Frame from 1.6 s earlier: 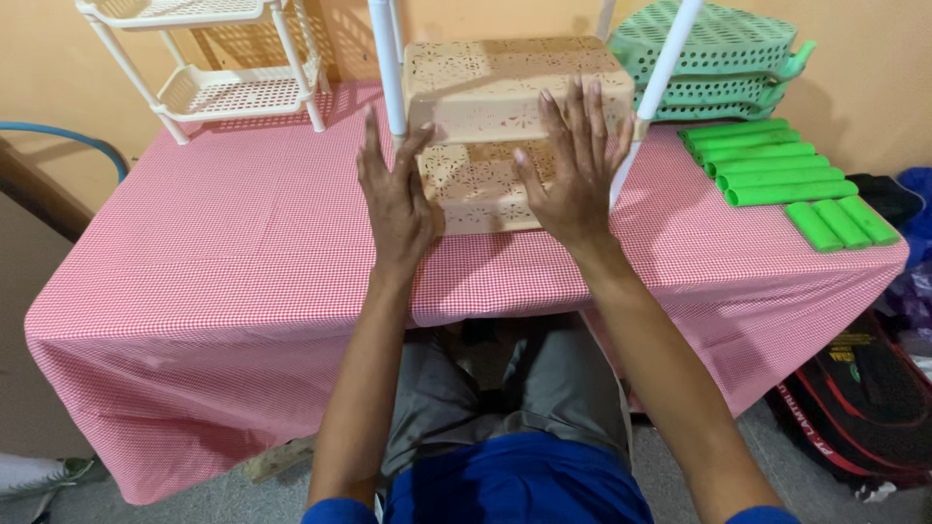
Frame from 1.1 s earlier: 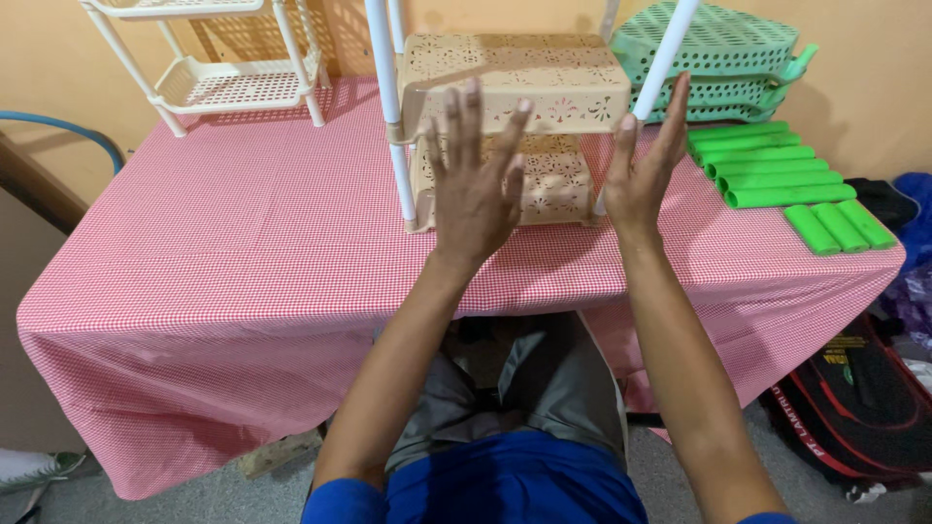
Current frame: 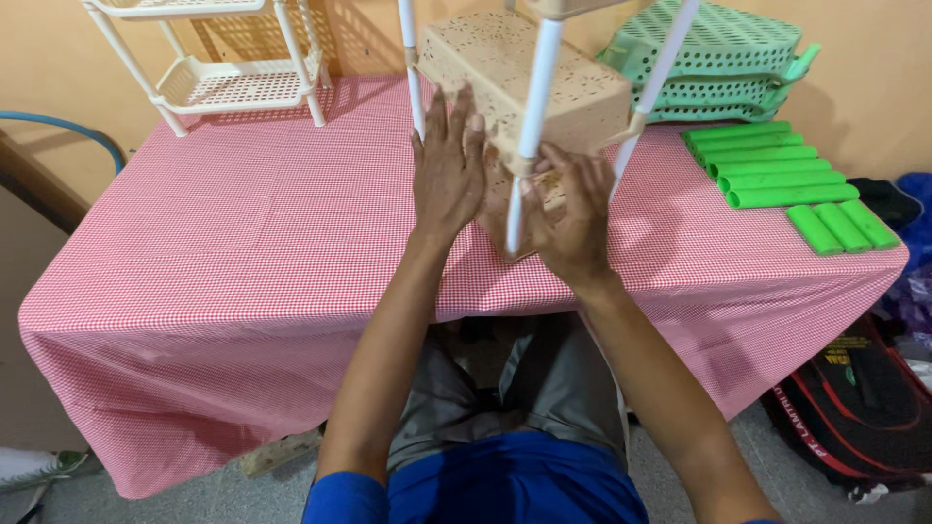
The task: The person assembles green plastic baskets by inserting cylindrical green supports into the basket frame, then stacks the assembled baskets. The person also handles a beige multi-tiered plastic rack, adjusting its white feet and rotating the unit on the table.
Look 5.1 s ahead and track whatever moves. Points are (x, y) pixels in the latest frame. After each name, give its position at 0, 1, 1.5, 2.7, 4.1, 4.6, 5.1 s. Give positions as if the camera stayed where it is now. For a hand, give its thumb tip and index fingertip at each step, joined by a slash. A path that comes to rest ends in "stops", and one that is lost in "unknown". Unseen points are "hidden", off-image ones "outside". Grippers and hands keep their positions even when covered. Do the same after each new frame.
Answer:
beige three-tier plastic rack: (521, 102) (522, 105) (522, 105) (511, 96) (520, 81) (526, 74) (561, 45)
left hand: (477, 127)/(463, 85) (461, 135)/(449, 114) (537, 182)/(502, 125) (503, 145)/(462, 94) unknown
right hand: (525, 186)/(541, 152) (587, 137)/(610, 106) (584, 146)/(650, 97) (585, 131)/(603, 81) (655, 1)/outside unknown

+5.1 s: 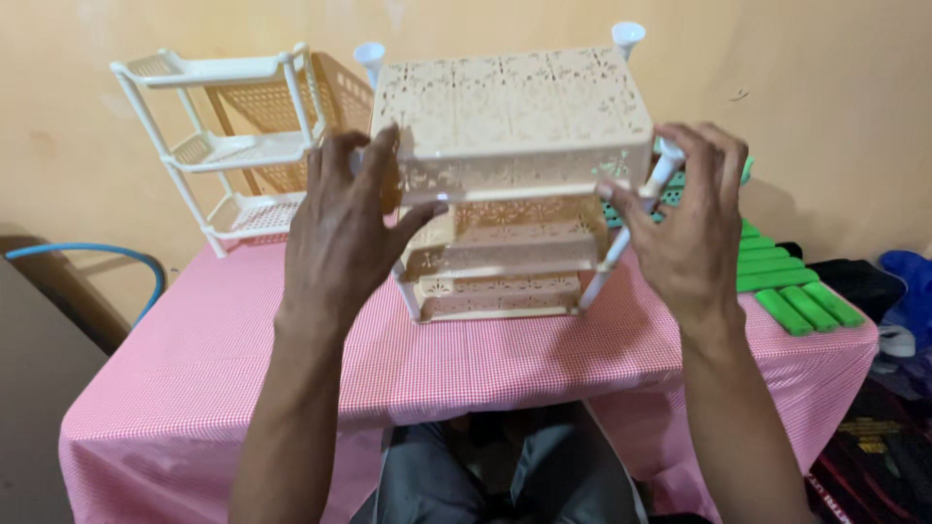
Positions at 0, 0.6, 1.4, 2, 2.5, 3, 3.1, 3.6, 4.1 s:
beige three-tier plastic rack: (507, 196) (510, 213) (503, 260) (490, 257) (486, 253) stops
white flared plastic foot: (626, 38) (666, 77) (642, 211) (614, 258) stops
white flared plastic foot: (370, 60) (340, 101) (364, 233) (382, 281) stops
left hand: (441, 219)/(391, 130) (438, 319)/(373, 248) (446, 368)/(386, 331) (456, 368)/(396, 331) (466, 350)/(403, 327) (588, 262)/(589, 210) (585, 266)/(593, 225) (580, 269)/(592, 233) (578, 272)/(590, 234)
right hand: (602, 193)/(660, 134) (607, 299)/(688, 255) (576, 350)/(622, 333) (553, 360)/(590, 332) (589, 320)/(632, 285) (596, 270)/(613, 236) (596, 269)/(616, 237) (594, 268)/(616, 246) (593, 268)/(614, 247)

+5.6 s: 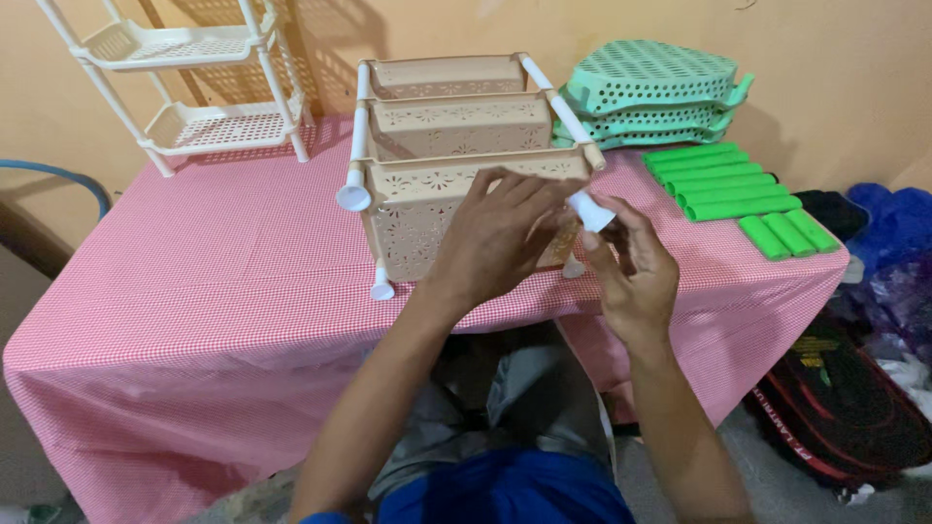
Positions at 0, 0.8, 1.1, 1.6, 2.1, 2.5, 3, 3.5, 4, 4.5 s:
white flared plastic foot: (591, 213) (502, 308) (506, 304) (509, 305) (510, 300) (518, 303) (509, 315) (506, 319) (498, 312) (512, 318)
left hand: (560, 224)/(574, 181) (472, 325)/(464, 294) (477, 329)/(472, 294) (481, 334)/(473, 302) (484, 344)/(490, 312) (482, 341)/(487, 309) (469, 330)/(474, 298) (484, 333)/(483, 286) (488, 345)/(490, 308) (488, 355)/(496, 330)
right hand: (585, 237)/(602, 199) (527, 326)/(527, 280) (526, 329)/(525, 273) (523, 328)/(526, 283) (525, 324)/(526, 288) (532, 326)/(536, 283) (532, 330)/(537, 306) (529, 330)/(538, 316) (516, 335)/(516, 305) (528, 330)/(520, 294)

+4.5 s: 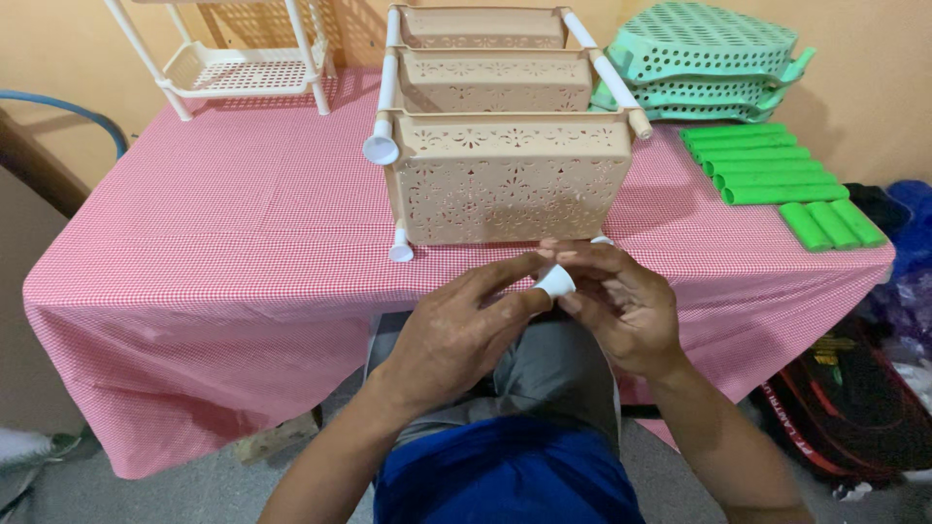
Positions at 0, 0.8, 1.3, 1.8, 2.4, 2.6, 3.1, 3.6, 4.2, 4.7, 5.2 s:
white flared plastic foot: (555, 284) (543, 304) (542, 296) (552, 274) (562, 263) (613, 221) (795, 189) (813, 231) (813, 232) (804, 238) (795, 245)
left hand: (528, 321)/(541, 295) (532, 317)/(534, 282) (540, 326)/(534, 277) (535, 325)/(555, 296) (549, 280)/(548, 238) (605, 241)/(603, 203) (789, 198)/(783, 176) (806, 236)/(802, 224) (809, 240)/(804, 214) (880, 187)/(905, 128) (686, 174)/(696, 99)
right hand: (567, 298)/(563, 260) (539, 334)/(558, 303) (557, 307)/(562, 286) (572, 316)/(569, 263) (562, 292)/(578, 250) (611, 256)/(618, 217) (791, 207)/(804, 175) (813, 244)/(825, 222) (815, 243)/(831, 213) (887, 180)/(923, 126) (681, 174)/(723, 107)

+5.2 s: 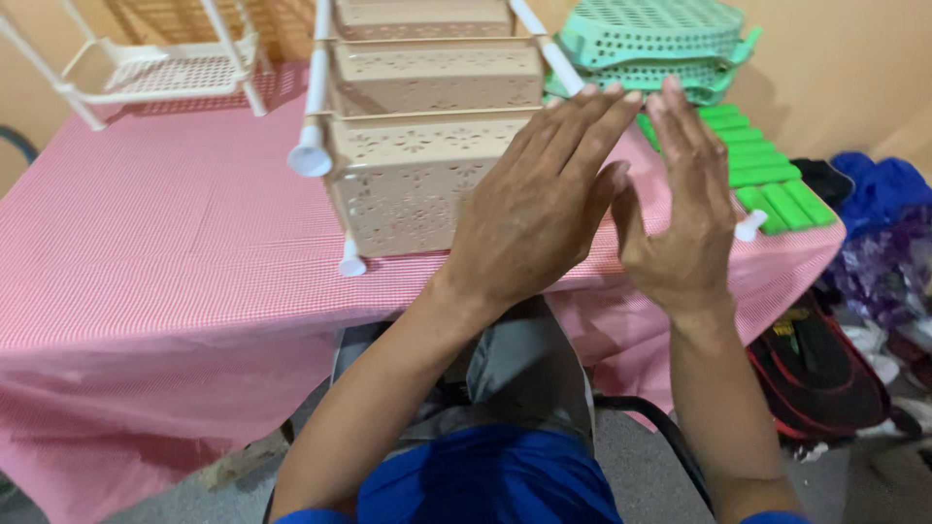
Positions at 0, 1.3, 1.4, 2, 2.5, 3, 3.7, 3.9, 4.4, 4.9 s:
white flared plastic foot: (310, 154) (281, 157) (284, 157) (293, 167) (319, 200) (460, 298) (470, 322) (476, 318) (487, 318) (485, 308)
left hand: (623, 177)/(630, 96) (307, 172)/(248, 121) (309, 164)/(256, 121) (321, 165)/(275, 137) (354, 229)/(288, 179) (459, 353)/(450, 316) (472, 356)/(472, 282) (468, 354)/(461, 293) (454, 356)/(478, 315) (467, 355)/(458, 292)
right hand: (620, 174)/(658, 103) (312, 188)/(297, 137) (305, 184)/(292, 134) (304, 174)/(296, 136) (352, 237)/(347, 190) (497, 330)/(492, 270) (496, 334)/(494, 310) (501, 333)/(501, 314) (512, 327)/(514, 284) (510, 321)/(515, 284)

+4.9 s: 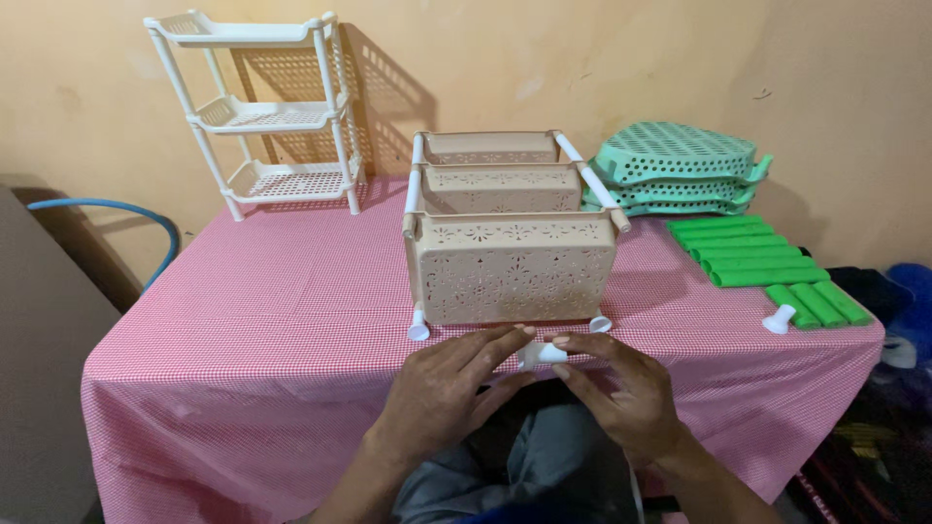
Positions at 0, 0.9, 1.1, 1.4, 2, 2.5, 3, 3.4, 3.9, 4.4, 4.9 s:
white flared plastic foot: (542, 354) (535, 351) (538, 351) (535, 352) (536, 357) (527, 348) (528, 347) (536, 346) (547, 360) (528, 334) (534, 342)
left hand: (527, 385)/(523, 330) (512, 368)/(513, 332) (515, 369)/(520, 336) (524, 381)/(517, 327) (536, 389)/(521, 342) (531, 379)/(509, 317) (532, 382)/(512, 314) (523, 374)/(522, 320) (532, 387)/(529, 337) (521, 360)/(501, 315) (534, 374)/(516, 326)
right hand: (562, 372)/(566, 340) (560, 369)/(560, 335) (559, 370)/(559, 337) (558, 370)/(558, 340) (555, 373)/(554, 340) (545, 379)/(544, 327) (547, 374)/(544, 333) (558, 369)/(547, 344) (567, 353)/(552, 339) (549, 370)/(548, 326) (543, 376)/(551, 319)

